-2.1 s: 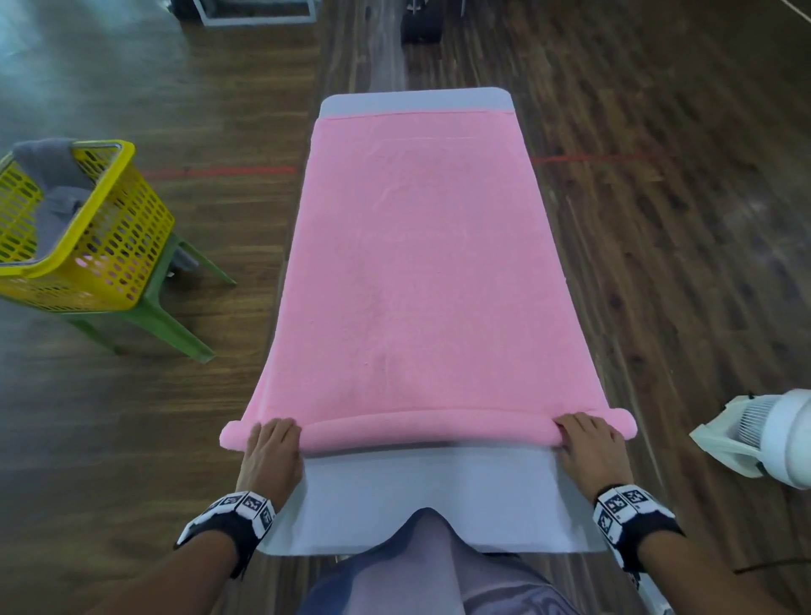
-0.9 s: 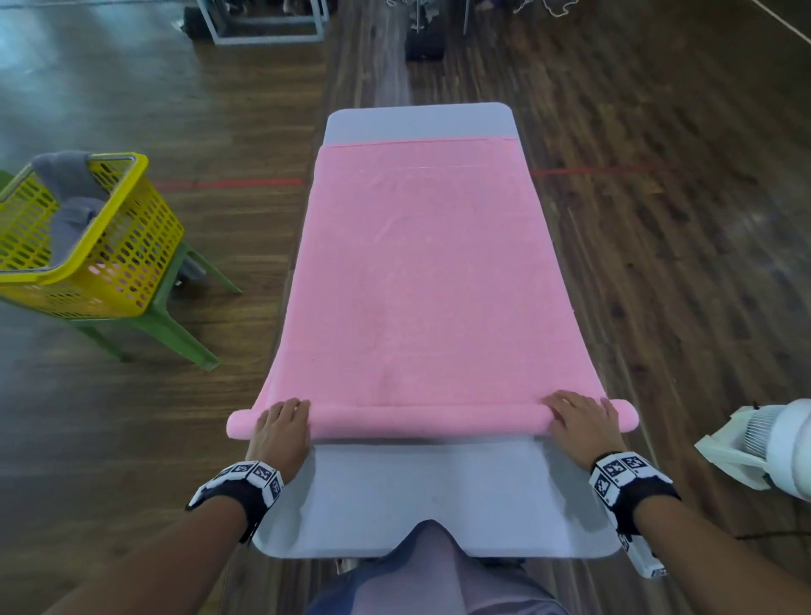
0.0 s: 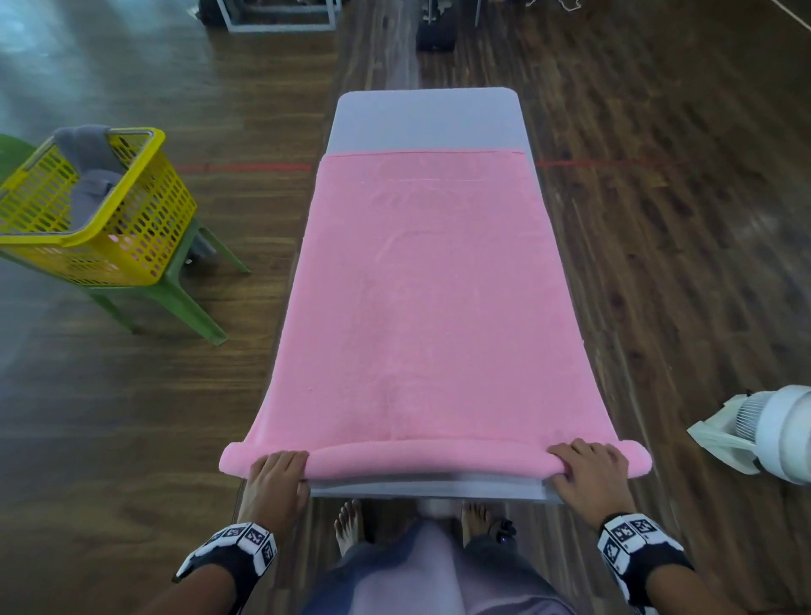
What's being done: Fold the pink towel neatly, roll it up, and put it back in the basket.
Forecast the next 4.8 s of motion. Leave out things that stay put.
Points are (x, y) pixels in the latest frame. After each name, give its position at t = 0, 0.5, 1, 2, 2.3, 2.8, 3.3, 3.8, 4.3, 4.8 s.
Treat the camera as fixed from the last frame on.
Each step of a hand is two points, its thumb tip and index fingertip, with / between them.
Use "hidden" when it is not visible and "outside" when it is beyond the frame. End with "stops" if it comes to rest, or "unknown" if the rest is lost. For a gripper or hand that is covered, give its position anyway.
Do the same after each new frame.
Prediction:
pink towel: (431, 320) (433, 317) (431, 313) (430, 314) (428, 307) (429, 303) (442, 320) (433, 316) (434, 301) (433, 295)
left hand: (301, 495)/(305, 473) (296, 499)/(302, 461) (301, 478)/(305, 452) (310, 452)/(312, 433) (310, 455)/(307, 418) (308, 452)/(308, 410) (341, 448)/(352, 418) (325, 415)/(315, 394) (334, 395)/(325, 364) (338, 410)/(329, 368)
right hand: (558, 479)/(550, 466) (555, 475)/(548, 439) (554, 462)/(545, 433) (539, 438)/(536, 421) (533, 426)/(530, 404) (537, 440)/(530, 405) (579, 442)/(575, 421) (540, 421)/(540, 395) (534, 380)/(537, 361) (533, 382)/(535, 354)

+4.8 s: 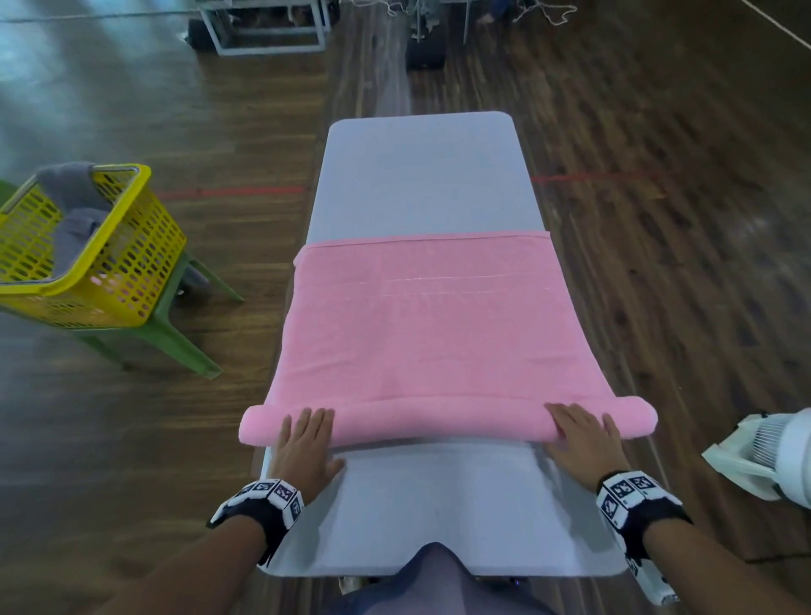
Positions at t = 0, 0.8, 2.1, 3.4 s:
pink towel: (436, 345) (436, 348) (435, 378) (440, 413)
left hand: (338, 478)/(326, 428) (331, 422)/(319, 390) (322, 422)/(312, 394) (317, 408)/(313, 388)
right hand: (548, 439)/(548, 406) (547, 410)/(546, 390) (544, 417)/(542, 392) (561, 412)/(554, 390)

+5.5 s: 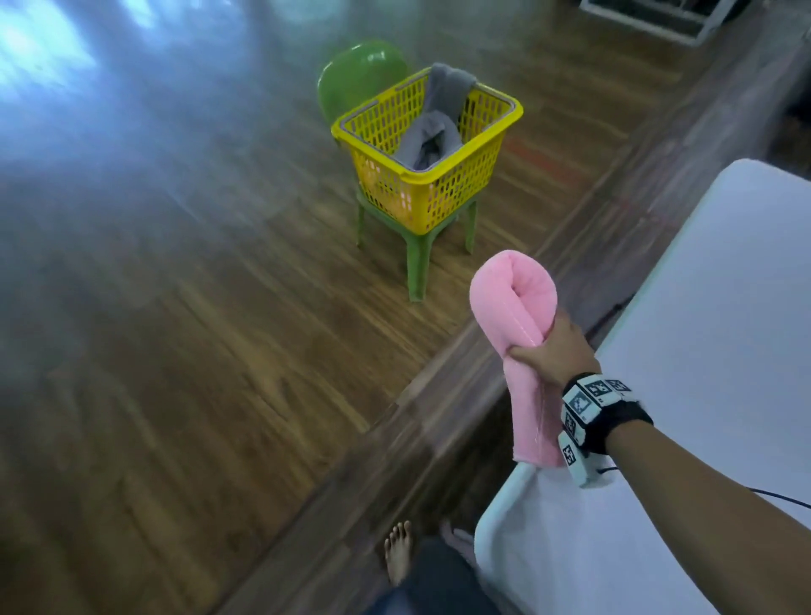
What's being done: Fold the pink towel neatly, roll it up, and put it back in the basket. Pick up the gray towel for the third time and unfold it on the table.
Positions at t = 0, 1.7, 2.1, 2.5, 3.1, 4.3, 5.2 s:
pink towel: hidden hidden (412, 154) (429, 156) (429, 156) hidden hidden
gray towel: (444, 101) (444, 101) (444, 101) (445, 97) (442, 71) outside outside

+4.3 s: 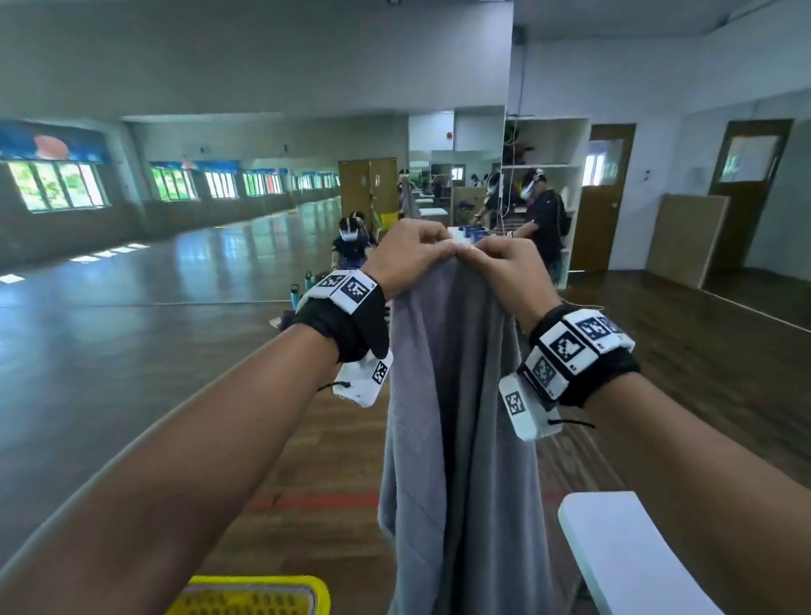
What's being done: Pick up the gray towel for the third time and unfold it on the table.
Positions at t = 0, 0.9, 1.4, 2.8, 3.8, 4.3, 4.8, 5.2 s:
gray towel: (463, 437) (472, 458) (434, 478) (442, 493) (448, 496) (450, 501) (439, 510) (459, 515)
left hand: (460, 244)/(453, 256) (462, 283)/(465, 299) (458, 302)/(468, 315) (452, 308)/(459, 331) (437, 322)/(451, 340) (446, 330)/(452, 348) (444, 340)/(451, 359) (462, 369)/(468, 382)
right hand: (456, 244)/(458, 262) (487, 328)/(479, 346) (479, 309)/(473, 337) (462, 337)/(466, 370) (454, 343)/(457, 377) (453, 343)/(457, 364) (465, 362)/(458, 373) (470, 344)/(463, 359)

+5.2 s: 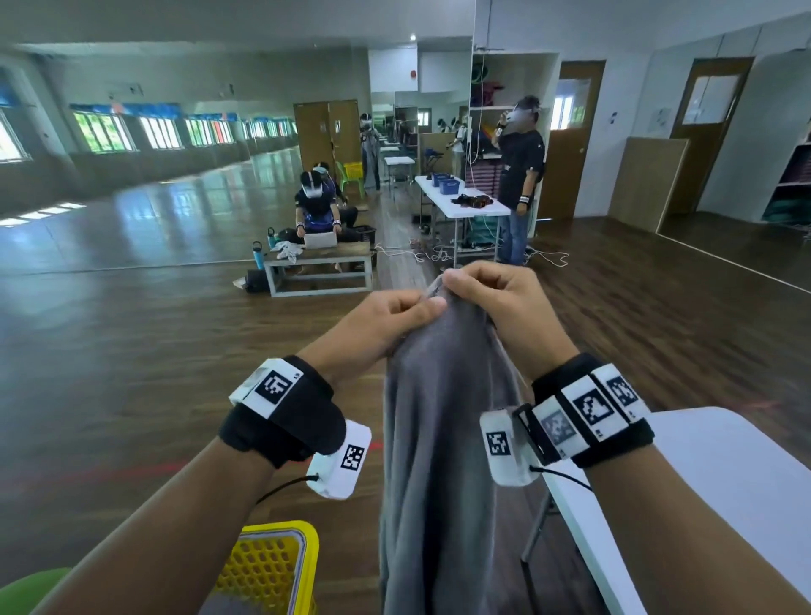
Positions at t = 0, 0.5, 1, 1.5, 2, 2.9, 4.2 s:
gray towel: (442, 450) (434, 432) (435, 447) (428, 451) (426, 463) (452, 456) (467, 405)
left hand: (442, 303)/(448, 318) (413, 260)/(421, 282) (452, 305)/(454, 319) (428, 285)/(439, 294) (421, 275)/(435, 299) (433, 280)/(431, 290) (466, 300)/(462, 305)
right hand: (450, 277)/(442, 294) (436, 313)/(440, 329) (457, 286)/(452, 293) (458, 312)/(451, 306) (428, 301)/(426, 308) (458, 332)/(460, 353) (509, 319)/(505, 328)

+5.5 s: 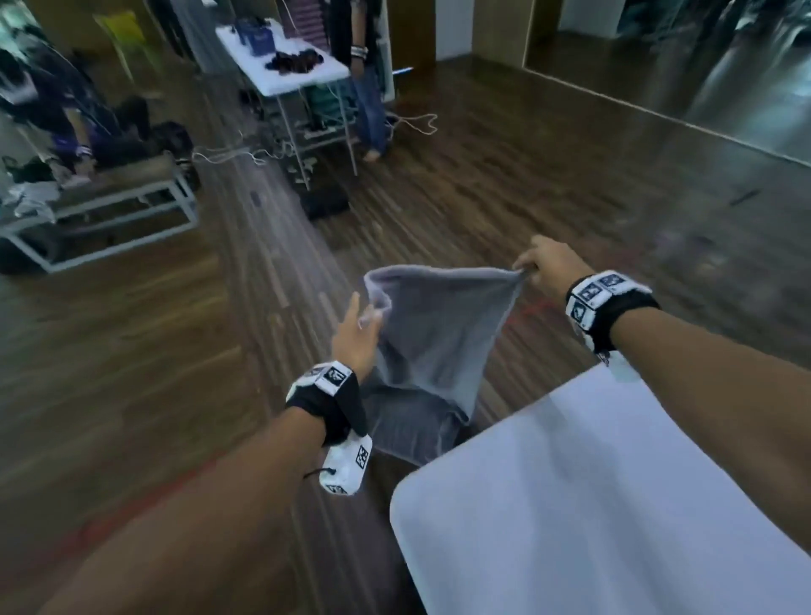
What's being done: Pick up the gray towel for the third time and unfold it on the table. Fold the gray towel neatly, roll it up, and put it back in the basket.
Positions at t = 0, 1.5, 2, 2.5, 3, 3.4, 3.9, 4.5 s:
gray towel: (431, 355) outside outside outside outside outside outside outside
left hand: (381, 311)/(360, 291) outside unknown
right hand: (529, 277)/(515, 275) outside unknown

